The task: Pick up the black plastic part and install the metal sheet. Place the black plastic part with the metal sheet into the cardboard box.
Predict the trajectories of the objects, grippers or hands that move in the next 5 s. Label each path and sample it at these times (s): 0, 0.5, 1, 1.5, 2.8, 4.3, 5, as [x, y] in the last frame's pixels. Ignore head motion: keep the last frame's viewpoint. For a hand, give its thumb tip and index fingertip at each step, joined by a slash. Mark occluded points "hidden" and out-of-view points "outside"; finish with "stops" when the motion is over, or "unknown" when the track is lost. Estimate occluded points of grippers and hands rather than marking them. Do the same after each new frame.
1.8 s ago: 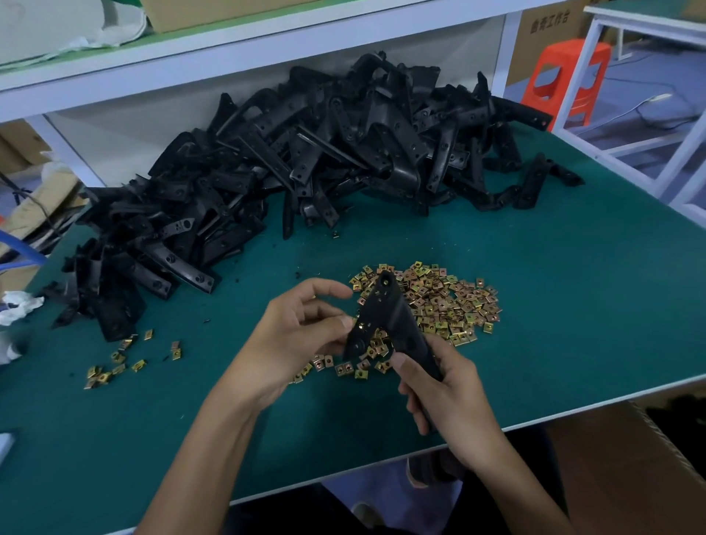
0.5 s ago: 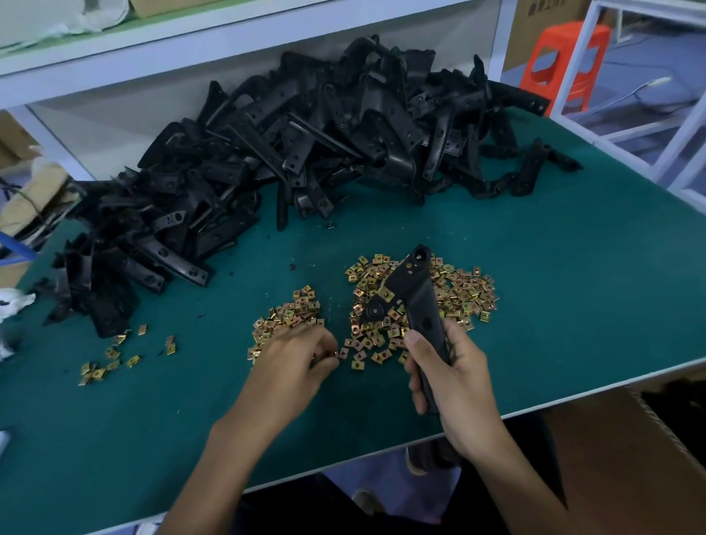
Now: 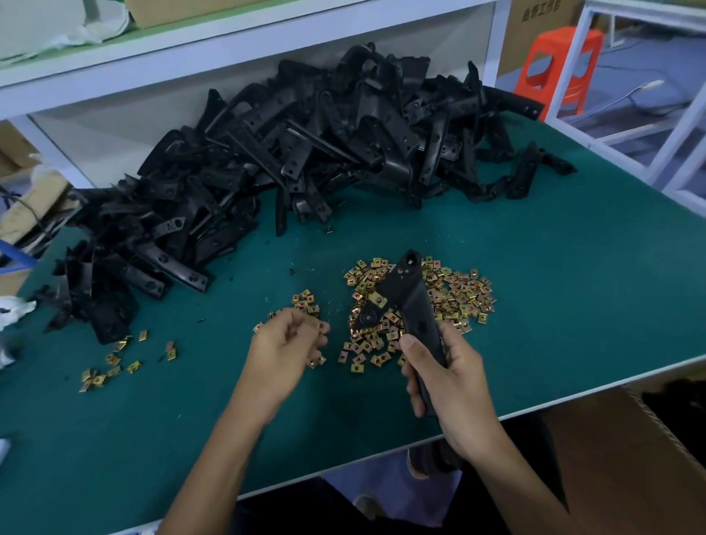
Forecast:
black angled plastic part: [415, 311] [405, 315] [396, 314] [391, 316] [485, 370] hidden hidden
black angled plastic part: [308, 197] [308, 197] [308, 197] [308, 197] [308, 197] [308, 197] [283, 198]
small brass metal clip: [377, 299] [363, 311] [354, 320] [350, 325] [452, 327] hidden hidden
small brass metal clip: [320, 325] [314, 309] [344, 281] [356, 281] [491, 315] hidden hidden
left hand: [309, 324]/[318, 331] [311, 312]/[316, 307] [333, 286]/[356, 268] [348, 284]/[354, 274] [485, 345]/[495, 314] [331, 233]/[313, 231] [277, 235]/[292, 234]
right hand: [406, 337]/[409, 342] [398, 344]/[402, 344] [392, 349]/[397, 347] [390, 350]/[393, 343] [469, 393]/[459, 398] [420, 350]/[416, 342] [421, 341]/[417, 342]

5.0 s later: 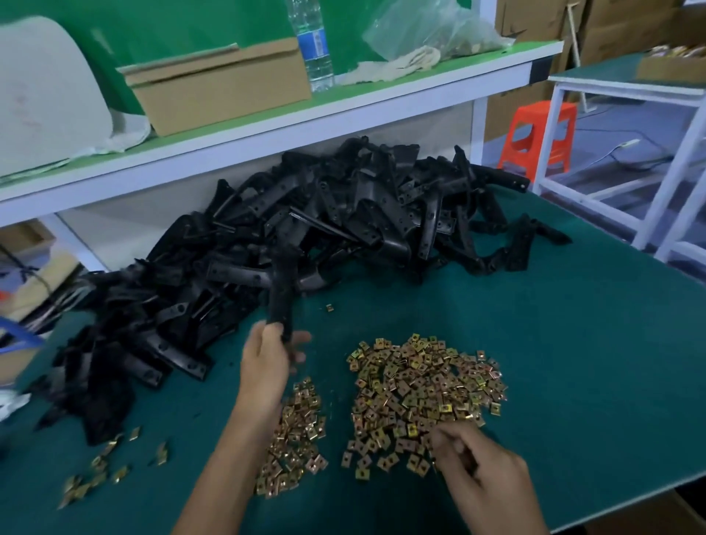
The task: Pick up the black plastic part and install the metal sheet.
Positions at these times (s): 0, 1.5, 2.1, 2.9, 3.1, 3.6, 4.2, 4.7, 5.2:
black angled plastic part: [282, 289] [440, 393] [444, 396] [433, 403] [431, 407] [446, 397] [443, 399] [439, 406] [435, 405]
small brass metal clip: hidden [342, 389] [372, 381] [387, 409] [398, 416] [403, 391] [398, 396] [391, 407] [387, 410]
small brass metal clip: hidden hidden hidden hidden hidden [340, 449] [346, 431] [380, 367] [388, 367]
left hand: [276, 326]/[291, 324] [342, 399]/[348, 383] [365, 387]/[379, 365] [382, 405]/[386, 375] [395, 409]/[396, 376] [351, 448]/[345, 444] [346, 434]/[349, 433] [372, 371]/[384, 362] [378, 373]/[387, 366]
right hand: [430, 443]/[425, 446] [446, 434]/[438, 438] [447, 432]/[443, 418] [441, 434]/[430, 409] [440, 433]/[429, 413] [449, 427]/[443, 417] [446, 429]/[441, 418] [444, 437]/[441, 416] [442, 435]/[438, 416]

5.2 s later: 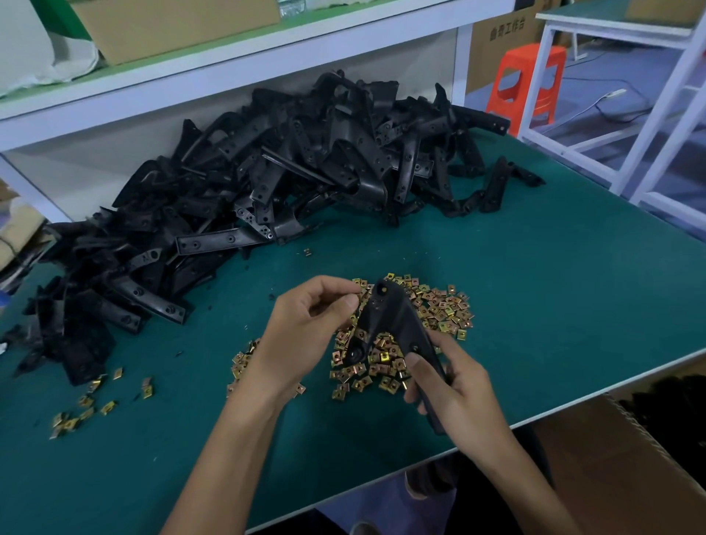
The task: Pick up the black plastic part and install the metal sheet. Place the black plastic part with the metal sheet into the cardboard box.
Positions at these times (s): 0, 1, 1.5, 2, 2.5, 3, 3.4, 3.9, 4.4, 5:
black angled plastic part: [405, 328] [398, 333] [414, 326] [543, 410] outside hidden hidden hidden hidden hidden
black angled plastic part: [357, 140] [357, 140] [357, 140] [357, 140] [357, 140] [357, 140] [357, 140] [349, 149] [254, 221] [357, 428]
small brass metal clip: [360, 334] [356, 346] [419, 357] [495, 370] hidden hidden hidden hidden hidden hidden
small brass metal clip: [361, 293] [359, 302] [387, 295] [533, 358] hidden hidden hidden hidden hidden hidden
left hand: [351, 300]/[359, 293] [356, 306]/[361, 281] [392, 314]/[390, 290] [539, 388]/[540, 346] [673, 487]/outside [438, 322]/[441, 308] [364, 222]/[343, 206] [375, 197]/[350, 170] [256, 253]/[227, 222] [359, 433]/[366, 411]
right hand: [411, 354]/[407, 337] [405, 356]/[396, 339] [417, 351]/[411, 340] [522, 445]/[525, 413] outside [479, 383]/[467, 370] [431, 355]/[429, 351] [433, 348]/[434, 351] [431, 361]/[429, 365] [380, 429]/[379, 349]

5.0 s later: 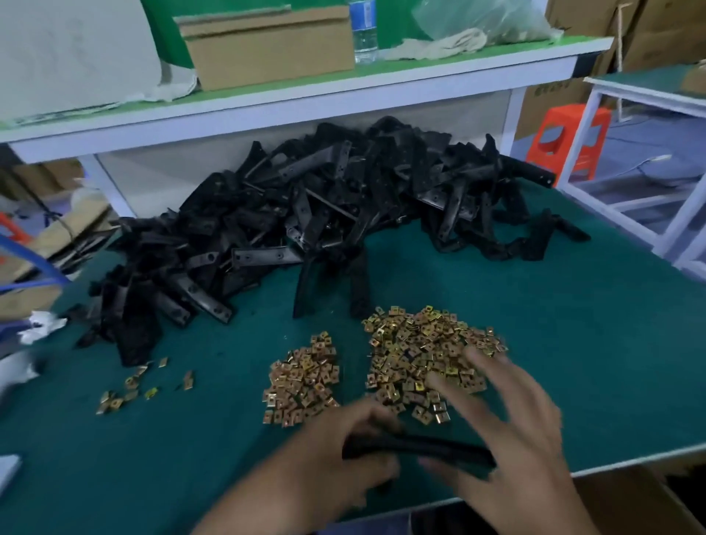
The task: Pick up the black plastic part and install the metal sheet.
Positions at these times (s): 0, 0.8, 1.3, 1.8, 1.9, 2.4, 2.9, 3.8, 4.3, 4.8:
black angled plastic part: [414, 447] [454, 357] [452, 357] [452, 362] [452, 361] [443, 365] [458, 360] stops
small brass metal clip: hidden [328, 344] [390, 344] [396, 350] [401, 351] [403, 373] [413, 361] [410, 364] stops
left hand: [403, 456]/[410, 435] [327, 333]/[328, 337] [386, 352]/[389, 340] [388, 354]/[402, 337] [393, 357]/[408, 336] [402, 372]/[404, 335] [302, 314]/[311, 315] [334, 334]/[330, 344] [331, 328]/[333, 341] [358, 337]/[349, 334]
right hand: [421, 456]/[426, 377] [449, 405]/[457, 380] [442, 401]/[452, 387] [441, 402]/[452, 391] [444, 404]/[454, 392] [440, 404]/[443, 390] [446, 401]/[454, 391] stops

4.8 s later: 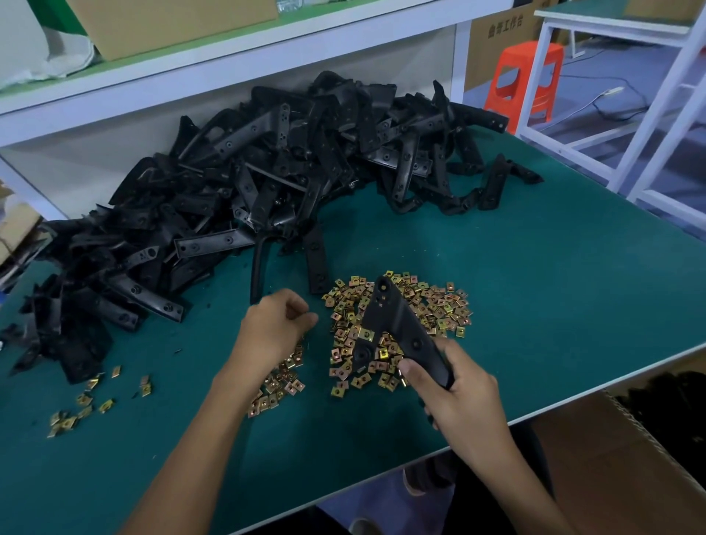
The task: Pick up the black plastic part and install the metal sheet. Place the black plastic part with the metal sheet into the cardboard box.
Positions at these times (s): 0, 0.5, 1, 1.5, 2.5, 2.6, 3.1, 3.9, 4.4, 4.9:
black angled plastic part: [404, 327] [402, 326] [400, 326] [400, 329] [448, 344] [456, 350] [519, 363] outside hidden hidden
black angled plastic part: [314, 257] [314, 257] [314, 257] [314, 257] [314, 257] [314, 257] [314, 257] [314, 257] [314, 257] [307, 242]
small brass metal clip: [366, 334] [364, 336] [363, 337] [365, 339] [409, 316] [417, 318] [480, 313] hidden hidden hidden
small brass metal clip: [310, 314] [355, 295] [365, 292] [373, 297] [444, 296] [451, 298] [529, 305] hidden hidden hidden
left hand: [318, 313]/[308, 312] [351, 302]/[358, 290] [357, 299]/[365, 289] [376, 302]/[375, 276] [432, 319]/[441, 280] [440, 322]/[451, 281] [489, 340]/[485, 299] outside [383, 317]/[384, 302] [326, 266]/[300, 254]
right hand: [404, 366]/[414, 354] [405, 368]/[415, 353] [404, 368]/[412, 356] [399, 368]/[410, 350] [442, 376]/[431, 368] [450, 380]/[438, 368] [506, 397]/[491, 391] outside [472, 388]/[458, 371] [411, 366]/[404, 360]

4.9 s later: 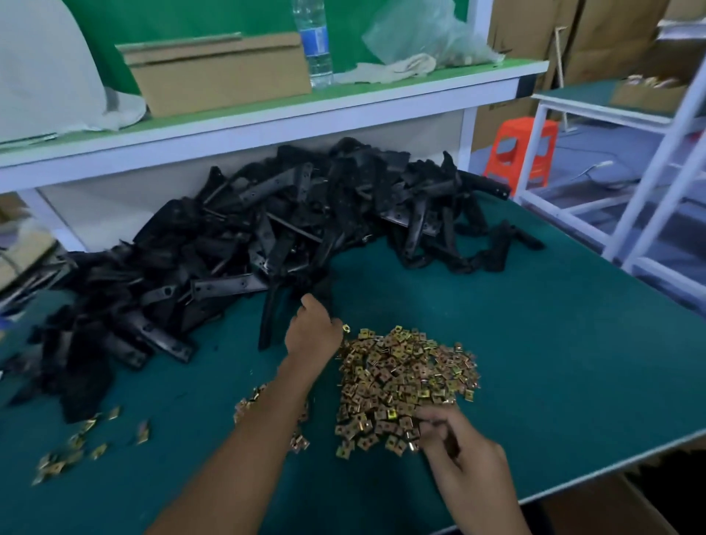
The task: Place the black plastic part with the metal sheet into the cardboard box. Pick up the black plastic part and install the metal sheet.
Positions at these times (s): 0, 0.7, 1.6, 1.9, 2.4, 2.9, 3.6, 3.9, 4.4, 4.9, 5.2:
black angled plastic part: [320, 292] [458, 365] [425, 382] [390, 403] [373, 421] [368, 427] [374, 424] [371, 423] [369, 426] [372, 423] [374, 414]
small brass metal clip: hidden hidden [339, 310] [337, 344] [344, 363] [347, 378] [354, 387] [351, 384] [349, 390] [353, 388] [354, 377]
left hand: [336, 316]/[311, 302] [406, 388]/[397, 420] [334, 302]/[343, 304] [331, 346]/[334, 337] [337, 360]/[351, 349] [343, 375]/[355, 371] [362, 399]/[362, 369] [359, 400]/[347, 377] [354, 404]/[349, 388] [357, 402]/[355, 381] [328, 324]/[338, 332]
right hand: [421, 430]/[414, 424] [460, 397]/[453, 401] [442, 410]/[435, 400] [418, 431]/[409, 420] [402, 438]/[393, 430] [403, 437]/[394, 426] [408, 428]/[396, 425] [405, 430]/[395, 425] [403, 431]/[393, 424] [406, 432]/[394, 429] [408, 428]/[394, 426]

